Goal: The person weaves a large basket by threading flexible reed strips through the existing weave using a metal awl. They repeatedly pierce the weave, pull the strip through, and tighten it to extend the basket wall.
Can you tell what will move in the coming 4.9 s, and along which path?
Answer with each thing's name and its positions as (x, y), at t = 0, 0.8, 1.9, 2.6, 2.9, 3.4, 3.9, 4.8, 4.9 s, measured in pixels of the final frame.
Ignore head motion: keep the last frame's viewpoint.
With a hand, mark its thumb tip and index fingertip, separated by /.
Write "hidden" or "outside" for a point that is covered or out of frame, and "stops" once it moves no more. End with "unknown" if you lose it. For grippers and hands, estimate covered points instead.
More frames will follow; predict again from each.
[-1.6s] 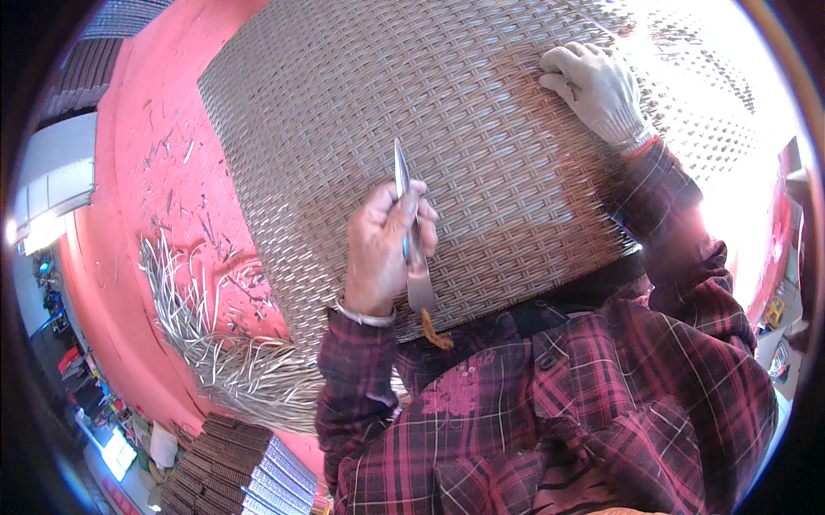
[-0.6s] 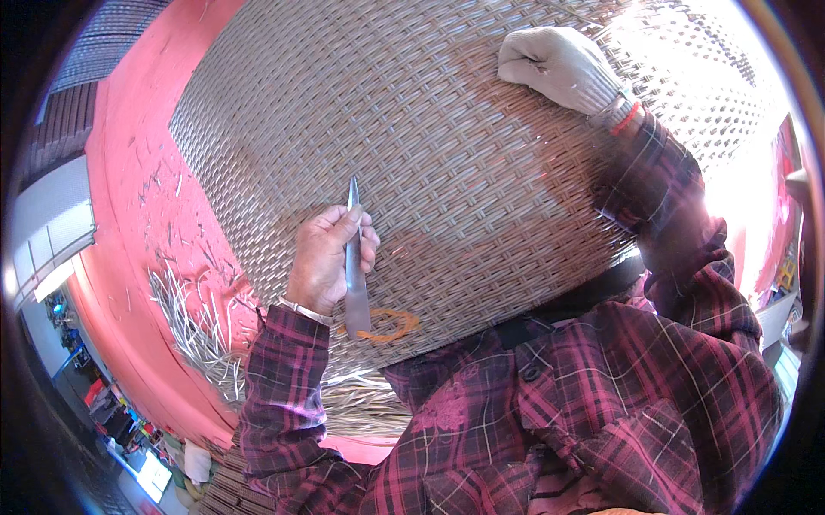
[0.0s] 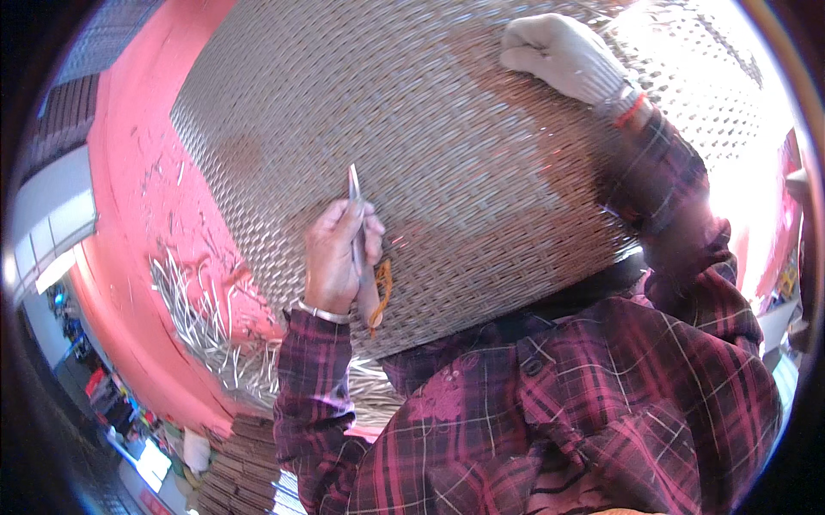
metal awl with orange loop: (361, 251) (360, 264) (369, 254) (280, 347) (301, 348) (340, 261) (358, 207) (395, 264) (383, 260)
long flat reed strip: (619, 19) (615, 15) (596, 17) (297, 202) (308, 200) (293, 243) (285, 185) (304, 213) (211, 265)
left hand: (354, 201)/(369, 208) (361, 214)/(373, 225) (353, 211)/(370, 217) (266, 331)/(281, 330) (273, 335)/(289, 333) (339, 233)/(323, 212) (347, 160)/(339, 150) (323, 202)/(316, 183) (303, 208)/(301, 192)
right hand: (510, 57)/(521, 53) (509, 58)/(517, 50) (489, 68)/(474, 42) (316, 186)/(324, 168) (332, 194)/(337, 174) (279, 202)/(296, 191) (321, 203)/(313, 188) (244, 261)/(242, 237) (268, 261)/(267, 234)

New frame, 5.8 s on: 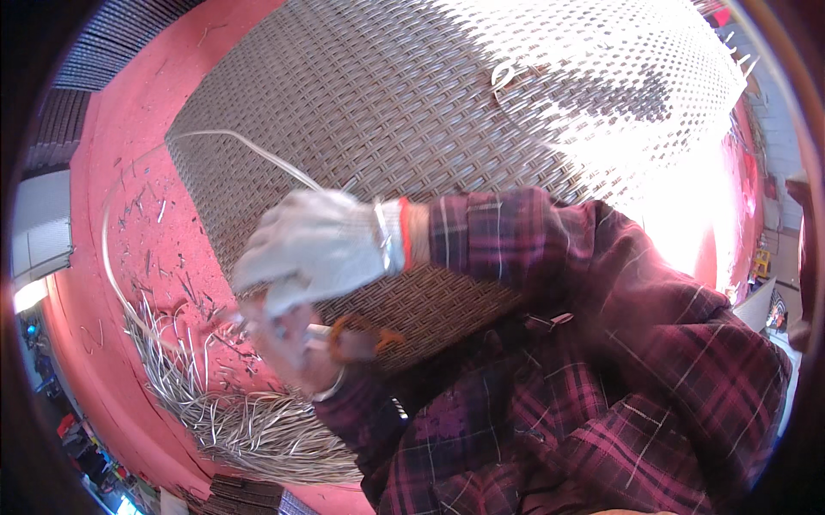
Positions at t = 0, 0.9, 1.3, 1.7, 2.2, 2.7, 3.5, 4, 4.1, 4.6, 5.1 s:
metal awl with orange loop: (316, 332) (372, 279) (349, 253) (340, 262) (191, 489) (278, 502) hidden hidden hidden hidden hidden
large brown woven basket: (438, 154) (438, 154) (438, 154) (438, 154) (438, 154) (438, 154) (404, 190) (422, 186) (419, 169) (415, 218) (415, 219)
long flat reed strip: (232, 134) (271, 35) (255, 18) (265, 70) (211, 269) (277, 325) (277, 292) (347, 323) (347, 323) (305, 297) (269, 216)
left hand: (278, 312)/(263, 295) (328, 210)/(328, 203) (310, 197)/(330, 191) (275, 226)/(296, 222) (161, 489)/(162, 483) (247, 491)/(247, 486) (279, 389)/(295, 376) (345, 407)/(358, 389) (347, 403)/(362, 384) (368, 398)/(374, 383) (375, 393)/(371, 395)
right hand: (283, 317)/(263, 292) (308, 248)/(299, 217) (483, 92)/(480, 85) (491, 103)/(490, 83) (499, 98)/(499, 72) (496, 94)/(494, 68) (496, 139)/(485, 108) (544, 88)/(534, 65) (545, 76)/(533, 57) (343, 331)/(303, 305) (385, 61)/(376, 43)

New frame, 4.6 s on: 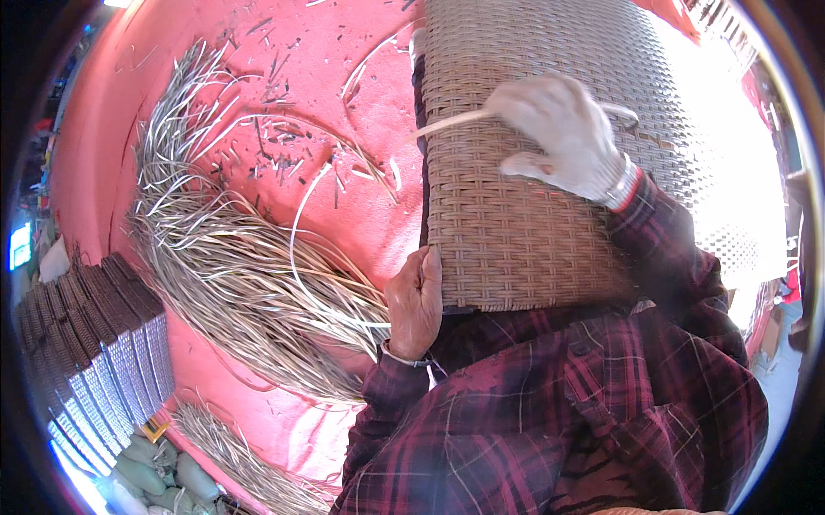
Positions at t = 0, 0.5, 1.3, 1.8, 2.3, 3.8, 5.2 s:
metal awl with orange loop: hidden hidden (407, 142) (418, 132) (397, 135) (465, 104) (448, 101)
large brown woven basket: (580, 161) (579, 165) (570, 156) (580, 144) (564, 161) (566, 165) (553, 165)
long flat reed strip: (470, 117) (453, 61) (364, 53) (364, 53) (364, 53) (378, 21) (375, 29)
left hand: (433, 251)/(434, 249) (441, 253)/(423, 257) (422, 128)/(434, 120) (431, 129)/(440, 114) (422, 121)/(426, 116) (472, 99)/(479, 85) (470, 101)/(478, 95)
right hand: (507, 159)/(506, 105) (653, 69)/(653, 57) (593, 85)/(595, 57) (580, 102)/(576, 83) (559, 119)/(552, 100) (631, 129)/(629, 123) (619, 121)/(620, 119)

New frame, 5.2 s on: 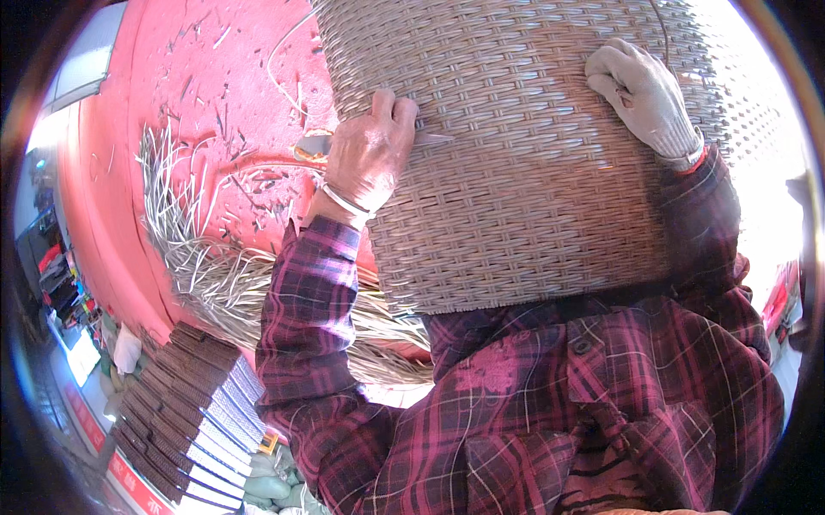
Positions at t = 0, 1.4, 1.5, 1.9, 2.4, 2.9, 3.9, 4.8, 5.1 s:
metal awl with orange loop: (367, 143) (352, 150) (352, 152) (353, 149) (328, 152) (356, 160) (389, 184) (340, 156) (336, 161)
large brown woven basket: (528, 142) (519, 109) stops
long flat reed strip: (277, 58) (311, 70) (311, 70) (312, 69) (317, 69) (332, 85) (336, 87) (326, 62) (325, 71)
left hand: (393, 126)/(397, 118) (363, 137)/(356, 126) (360, 133)/(354, 121) (365, 135)/(362, 123) (345, 135)/(338, 128) (364, 141)/(364, 129) (371, 132)/(367, 119) (354, 145)/(348, 120) (351, 152)/(349, 139)
right hand: (596, 74)/(597, 68) (395, 101)/(400, 92) (400, 99)/(406, 93) (391, 104)/(395, 89) (357, 121)/(339, 101) (363, 120)/(370, 112) (361, 118)/(357, 108) (413, 143)/(378, 111) (415, 140)/(382, 110)

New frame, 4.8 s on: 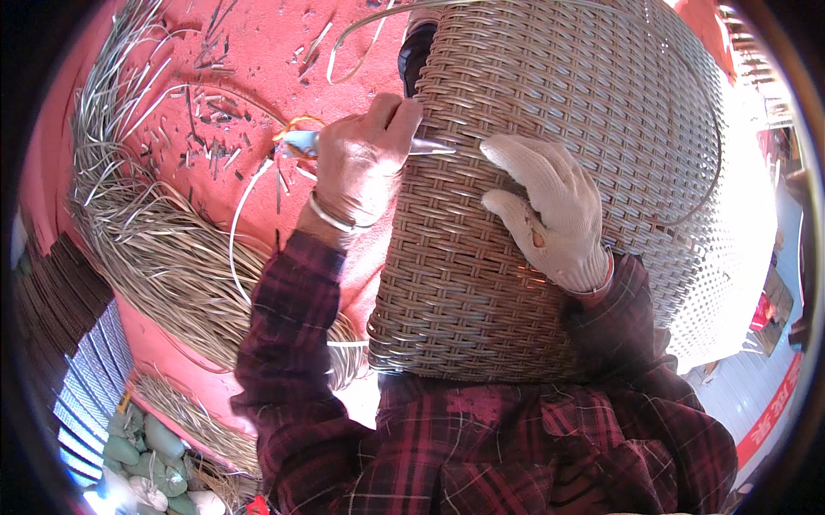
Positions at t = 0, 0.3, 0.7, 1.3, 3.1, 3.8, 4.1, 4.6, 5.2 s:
metal awl with orange loop: (367, 144) (348, 143) (367, 138) (342, 139) (355, 160) (283, 196) (360, 172) (363, 169) (367, 166)
long flat reed strip: (367, 19) (356, 27) (413, 66) (383, 124) (397, 136) (346, 135) (305, 152) (264, 173) (302, 145)
left hand: (388, 139)/(409, 110) (370, 142)/(382, 128) (392, 128)/(386, 108) (349, 127)/(350, 122) (377, 153)/(395, 129) (305, 169)/(306, 142) (366, 158)/(382, 139) (182, 261)/(182, 256) (365, 159)/(377, 125)

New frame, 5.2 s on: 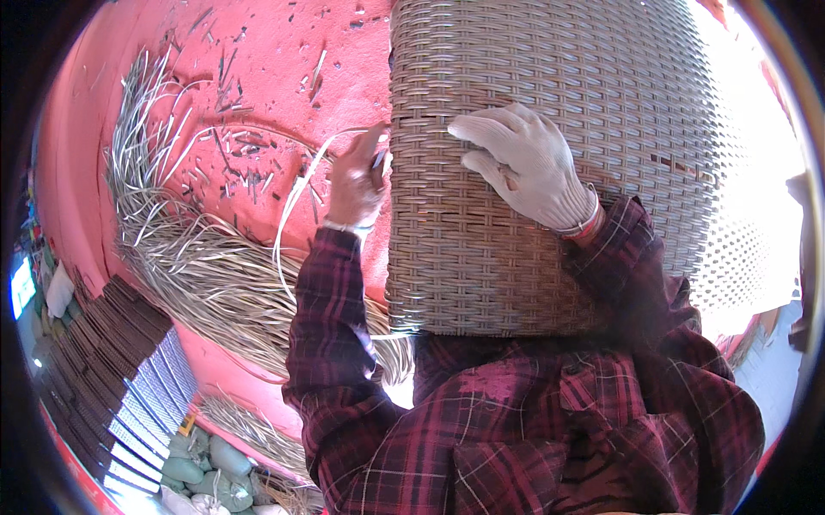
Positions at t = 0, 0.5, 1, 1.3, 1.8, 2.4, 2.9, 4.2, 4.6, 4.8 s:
metal awl with orange loop: (374, 164) (330, 177) (318, 215) (312, 235) (357, 167) (365, 151) (367, 160) (367, 165) (359, 170) (356, 171)
long flat reed strip: (316, 157) (375, 138) (371, 249) (345, 224) (359, 111) (342, 106) (291, 136) (289, 151) (265, 145) (252, 143)
left hand: (372, 158)/(374, 128) (357, 163)/(358, 153) (289, 280)/(289, 285) (318, 212)/(318, 205) (380, 134)/(387, 128) (384, 118)/(396, 114) (381, 127)/(402, 125) (384, 132)/(403, 132) (376, 137)/(394, 140) (374, 137)/(392, 139)
right hand: (470, 156)/(460, 126) (484, 149)/(478, 123) (493, 140)/(490, 112) (480, 140)/(472, 106) (480, 141)/(471, 105) (470, 149)/(453, 112) (469, 145)/(454, 111) (481, 161)/(463, 120) (510, 174)/(502, 131) (507, 168)/(502, 123)

